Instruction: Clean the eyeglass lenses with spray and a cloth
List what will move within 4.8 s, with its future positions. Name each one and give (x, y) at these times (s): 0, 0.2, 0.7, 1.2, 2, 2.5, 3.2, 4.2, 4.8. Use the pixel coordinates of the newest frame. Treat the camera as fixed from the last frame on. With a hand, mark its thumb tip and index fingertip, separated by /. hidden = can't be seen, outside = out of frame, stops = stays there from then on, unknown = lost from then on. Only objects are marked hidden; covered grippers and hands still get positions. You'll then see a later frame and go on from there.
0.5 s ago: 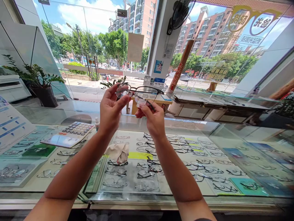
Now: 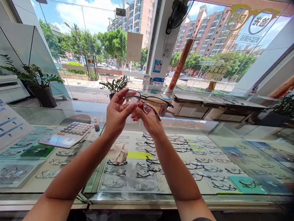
black-framed eyeglasses: (146, 102) (137, 97) (141, 108) (141, 110) (136, 104) (158, 129) (191, 148) (187, 147) (183, 143)
left hand: (136, 106)/(129, 90) (129, 104)/(117, 81) (141, 117)/(134, 90) (141, 119)/(135, 90) (139, 109)/(135, 109) (160, 132)/(154, 133) (187, 152)/(185, 151) (183, 152)/(181, 152) (179, 149)/(178, 148)
right hand: (130, 109)/(133, 111) (143, 101)/(144, 101) (141, 110)/(142, 110) (140, 110)/(142, 111) (136, 112)/(133, 106) (195, 127)/(210, 141) (209, 152)/(205, 153) (208, 153)/(208, 155) (208, 153)/(209, 155)

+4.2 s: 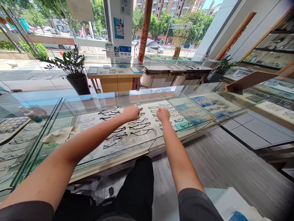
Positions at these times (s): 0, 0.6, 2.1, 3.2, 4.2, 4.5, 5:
black-framed eyeglasses: (141, 113) (138, 110) (20, 66) (28, 73) outside outside outside
left hand: (137, 118)/(137, 118) (134, 116)/(135, 116) (11, 69)/(28, 75) (23, 75)/(36, 81) outside outside (7, 62)/(14, 65)
right hand: (159, 113)/(158, 114) (159, 113)/(159, 114) (24, 73)/(40, 78) (34, 78)/(49, 84) (35, 68)/(46, 72) (43, 69)/(54, 75) (26, 90)/(8, 70)

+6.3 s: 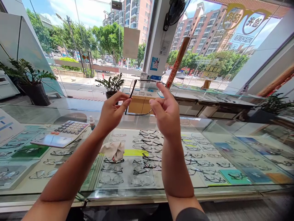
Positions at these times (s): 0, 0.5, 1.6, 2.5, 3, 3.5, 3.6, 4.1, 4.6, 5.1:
black-framed eyeglasses: (136, 96) (136, 98) (138, 96) (138, 97) (138, 95) (129, 105) (129, 105) (134, 102) (139, 101) (138, 102)
small spray bottle: (92, 123) (92, 123) hidden (98, 123) (105, 104) (113, 101) (115, 103) (118, 103) (119, 103) (101, 113)
right hand: (151, 100)/(155, 83) (127, 109)/(125, 103) (136, 107)/(131, 109) (135, 109)/(130, 109) (136, 106)/(131, 107) (127, 110)/(122, 111) (127, 110)/(122, 111) (132, 105)/(126, 106) (138, 101)/(132, 99) (138, 100)/(133, 99)

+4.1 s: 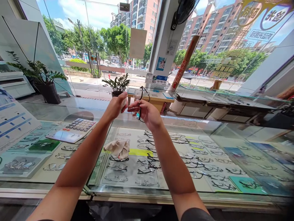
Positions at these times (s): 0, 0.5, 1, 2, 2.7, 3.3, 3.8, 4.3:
black-framed eyeglasses: (141, 103) (146, 102) (145, 102) (145, 102) (142, 104) (144, 119) (142, 121) (136, 124)
small spray bottle: (125, 103) (126, 103) (108, 112) hidden (102, 120) stops
beige cleaning cloth: (118, 148) (118, 148) (118, 148) (118, 148) (123, 144) (126, 129) (122, 132) (122, 139)
left hand: (128, 91)/(125, 109) (129, 91)/(127, 108) (111, 115)/(109, 113) (115, 121)/(113, 118) (127, 135)/(122, 136) (124, 128)/(129, 119) (125, 129)/(125, 123) (124, 137)/(120, 127)
right hand: (139, 106)/(133, 106) (144, 101)/(139, 100) (145, 100)/(140, 99) (145, 100)/(139, 100) (140, 106)/(134, 106) (142, 123)/(138, 122) (139, 124)/(135, 124) (134, 127)/(131, 128)

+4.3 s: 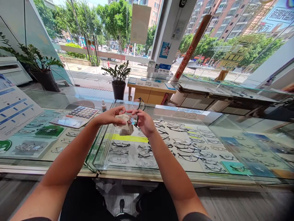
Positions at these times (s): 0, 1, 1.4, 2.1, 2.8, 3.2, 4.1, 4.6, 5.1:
black-framed eyeglasses: (138, 111) (146, 107) (146, 107) (140, 110) (139, 109) (139, 109) (141, 107) (139, 108) (140, 106)
beige cleaning cloth: (125, 124) (130, 115) (130, 114) (130, 122) (130, 124) (129, 124) (132, 122) (132, 125) (132, 122)
left hand: (126, 123)/(122, 115) (118, 111)/(113, 109) (118, 107)/(115, 105) (126, 112)/(122, 112) (131, 114)/(128, 112) (132, 113)/(133, 116) (134, 113)/(135, 119) (135, 118)/(133, 123) (137, 117)/(136, 118)
right hand: (136, 114)/(134, 115) (145, 109)/(143, 110) (146, 109)/(144, 109) (139, 112)/(134, 111) (136, 113)/(133, 112) (136, 113)/(133, 112) (137, 112)/(133, 110) stops

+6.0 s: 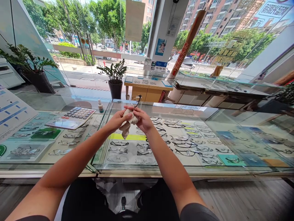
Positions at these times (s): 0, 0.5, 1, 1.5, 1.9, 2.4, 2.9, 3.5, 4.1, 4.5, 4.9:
black-framed eyeglasses: (136, 105) (136, 105) (137, 105) (137, 105) (137, 105) (134, 107) (136, 108) (131, 111) (131, 112) (129, 113) (129, 113)
left hand: (133, 114)/(132, 118) (134, 115)/(133, 118) (135, 117)/(135, 111) (134, 118)/(133, 118) (135, 116)/(133, 114) (132, 110)/(131, 115) (128, 107)/(130, 114) (127, 107)/(127, 112) (129, 109)/(128, 112) (129, 109)/(127, 109) (128, 108)/(127, 107)
right hand: (133, 112)/(129, 109) (133, 111)/(128, 107) (134, 111)/(129, 108) (134, 111)/(129, 108) (133, 109)/(132, 109) (130, 110)/(133, 111) (135, 107)/(136, 109) (129, 111)/(130, 113) (129, 112)/(130, 115) (127, 114)/(129, 116) (127, 114)/(128, 116)

